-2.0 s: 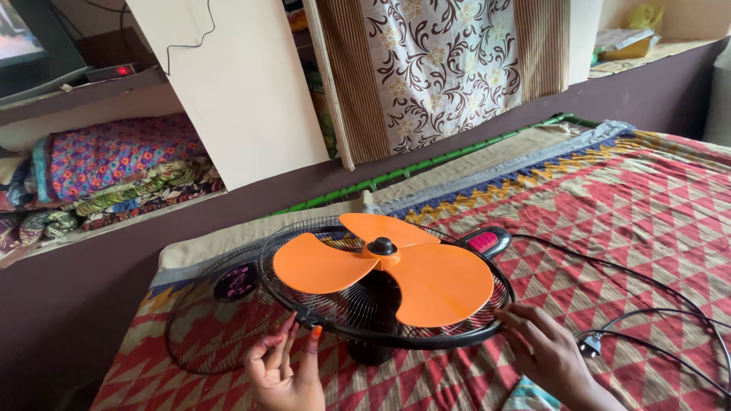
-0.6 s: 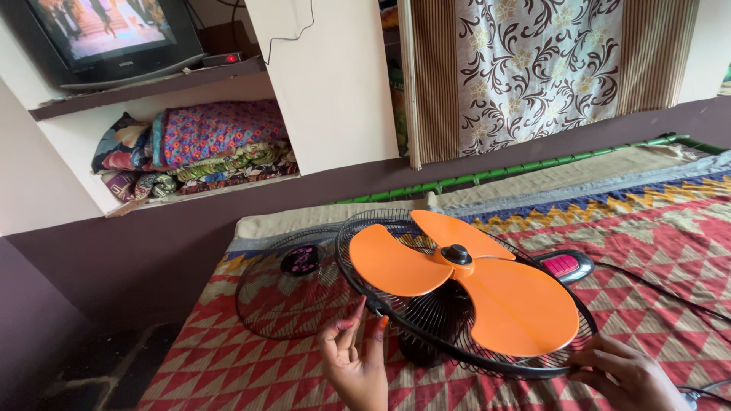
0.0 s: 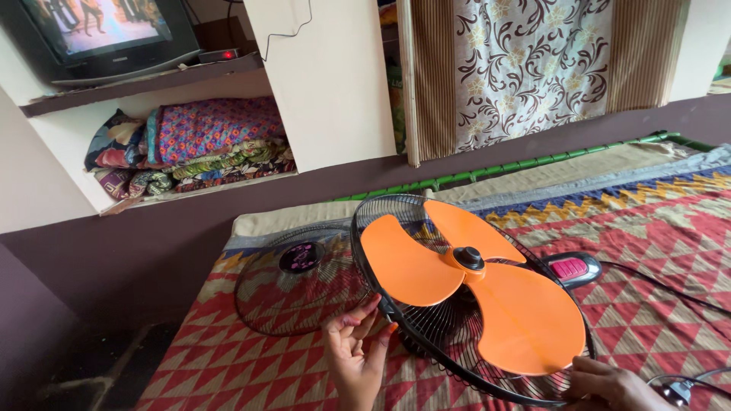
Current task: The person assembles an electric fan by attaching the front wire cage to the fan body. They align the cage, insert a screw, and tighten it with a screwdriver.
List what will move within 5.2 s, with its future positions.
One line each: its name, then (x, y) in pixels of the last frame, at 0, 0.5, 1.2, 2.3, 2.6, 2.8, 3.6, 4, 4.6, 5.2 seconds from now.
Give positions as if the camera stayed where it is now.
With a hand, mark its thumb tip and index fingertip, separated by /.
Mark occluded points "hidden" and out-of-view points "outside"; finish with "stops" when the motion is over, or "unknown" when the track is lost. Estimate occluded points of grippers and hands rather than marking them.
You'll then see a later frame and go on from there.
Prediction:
electric fan with orange blades: (466, 267) (459, 262) (472, 290) stops
black plastic fan rim ring: (472, 299) (462, 288) (476, 283) (460, 285) (453, 286) (452, 288) (444, 287) (445, 287) (447, 285) (445, 277)
left hand: (387, 329)/(360, 318) (364, 315)/(341, 305) (370, 323)/(349, 321) (372, 328)/(359, 301) (374, 326)/(362, 295) (376, 328)/(364, 297) (379, 331)/(365, 305) (379, 330)/(367, 302) (373, 328)/(369, 301) (372, 325)/(369, 306)
right hand: (570, 403)/(571, 397) (513, 400)/(512, 390) outside/(507, 396) (385, 331)/(382, 293) (389, 335)/(384, 296) (392, 340)/(389, 294) (401, 340)/(390, 294) (393, 338)/(391, 300) stops

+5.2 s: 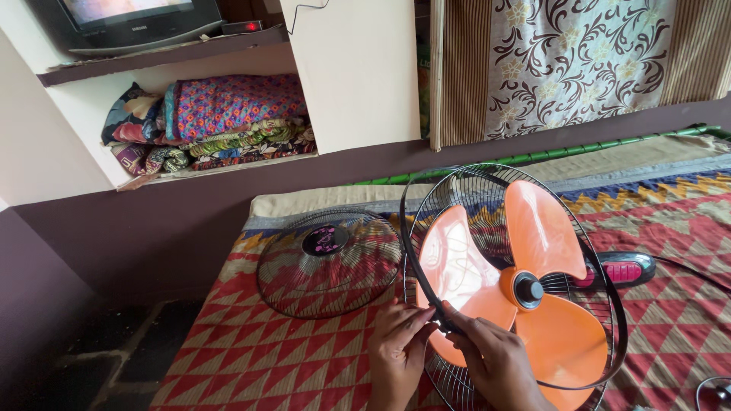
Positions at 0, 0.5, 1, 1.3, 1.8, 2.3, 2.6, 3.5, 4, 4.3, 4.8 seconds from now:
electric fan with orange blades: (522, 289) (522, 289) (522, 289) (522, 289) (521, 289) (516, 284) (503, 273) (494, 282) stops
black plastic fan rim ring: (514, 279) (530, 280) (525, 295) (526, 299) (512, 299) (503, 284) (496, 276) (487, 281) stops
left hand: (431, 325)/(430, 306) (443, 325)/(428, 313) (427, 343)/(412, 346) (412, 345)/(404, 352) (396, 344)/(388, 356) (397, 322)/(395, 336) (389, 274)/(386, 283) (371, 273)/(369, 279) stops
right hand: (455, 339)/(448, 304) (447, 346)/(448, 315) (434, 369)/(434, 343) (427, 379)/(427, 350) (609, 290)/(619, 267) (610, 277)/(614, 273) (607, 293)/(608, 288) (606, 299)/(606, 297) stops

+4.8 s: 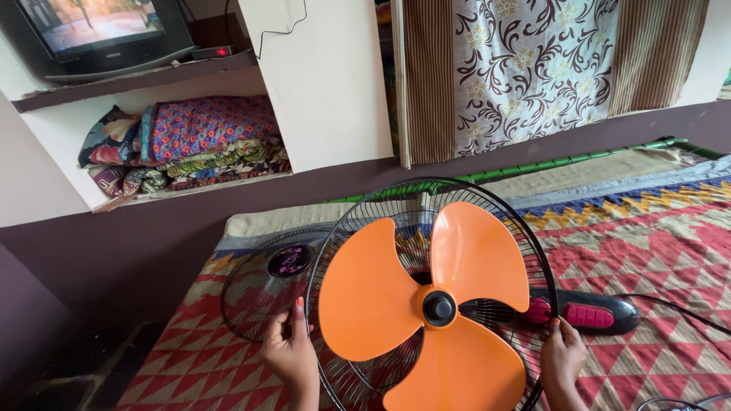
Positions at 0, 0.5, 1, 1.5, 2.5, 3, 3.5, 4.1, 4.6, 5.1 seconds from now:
electric fan with orange blades: (439, 307) (438, 307) (438, 306) (439, 308) (439, 307) (437, 306) (430, 305) (416, 302) stops
black plastic fan rim ring: (432, 306) (430, 306) (431, 308) (431, 308) (435, 310) (435, 308) (428, 305) (415, 296) stops
left hand: (299, 305)/(299, 309) (297, 307)/(297, 313) (294, 307)/(295, 310) (294, 306)/(293, 307) (295, 318)/(294, 319) (288, 324)/(300, 321) (315, 321)/(303, 312) (308, 314)/(303, 310) stops
right hand: (556, 320)/(556, 318) (556, 319)/(555, 317) (555, 319)/(555, 317) (555, 319)/(556, 316) (553, 321)/(555, 318) (549, 317)/(548, 315) (513, 280)/(528, 262) (375, 195)/(358, 187) (378, 198)/(363, 190) (382, 198)/(365, 190)

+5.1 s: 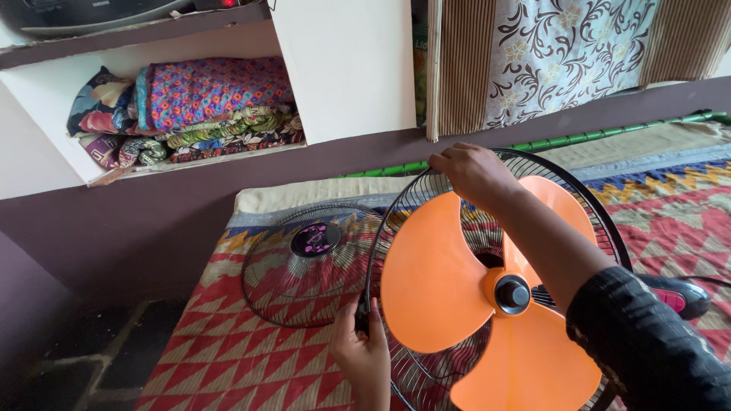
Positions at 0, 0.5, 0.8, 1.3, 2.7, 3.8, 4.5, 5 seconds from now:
black plastic fan rim ring: (500, 289) (502, 289) (501, 291) (499, 290) (493, 296) (497, 299) (493, 301) (502, 303)
right hand: (453, 171)/(432, 161) (491, 153)/(472, 147) (537, 158)/(523, 151) (586, 193)/(582, 185) (633, 341)/(632, 332) (607, 401)/(608, 382) (600, 398)/(598, 381) (622, 385)/(650, 363)

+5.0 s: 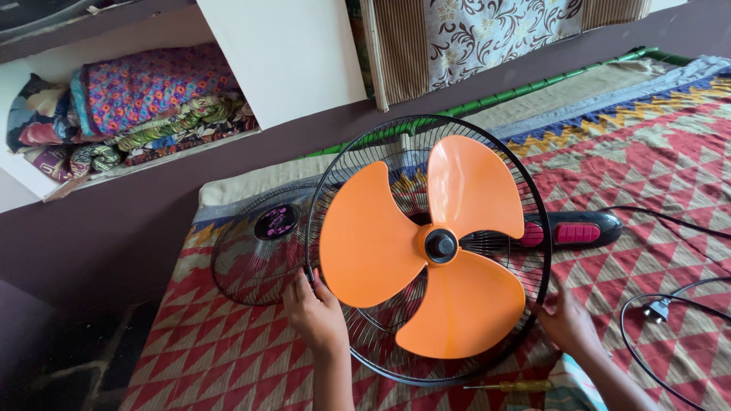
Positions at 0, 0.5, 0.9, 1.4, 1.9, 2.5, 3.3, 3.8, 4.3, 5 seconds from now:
electric fan with orange blades: (441, 245) (439, 244) (439, 243) (439, 243) (431, 242) (430, 240) (426, 240) (427, 240) (430, 242) (442, 245)
left hand: (316, 273)/(301, 269) (315, 272)/(299, 268) (316, 270)/(302, 267) (314, 271)/(301, 266) (311, 270)/(297, 263) (319, 272)/(293, 265) (306, 295)/(297, 271) (303, 295)/(298, 270) stops
right hand: (538, 303)/(559, 281) (418, 389)/(415, 368) (417, 381)/(411, 367) (414, 379)/(409, 367) (381, 185)/(352, 158) (334, 166)/(331, 160) (331, 166)/(329, 161) (331, 174)/(330, 158) (344, 153)/(335, 146) (447, 115)/(435, 110)

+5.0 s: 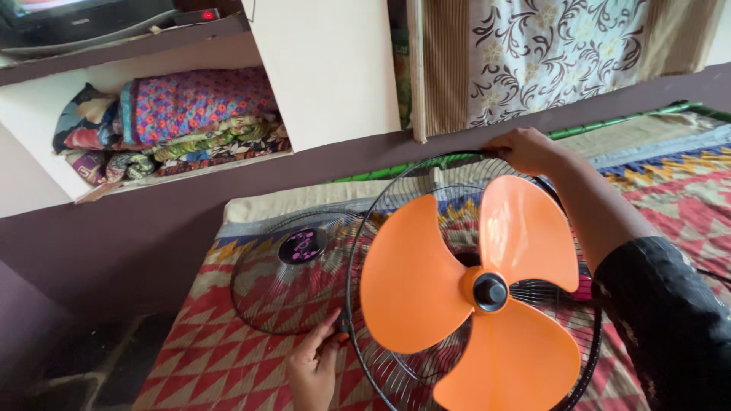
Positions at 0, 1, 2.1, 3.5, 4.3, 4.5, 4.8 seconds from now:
right hand: (496, 152)/(483, 146) (557, 184)/(549, 177) (597, 266)/(603, 255) (600, 367)/(594, 360) outside outside outside

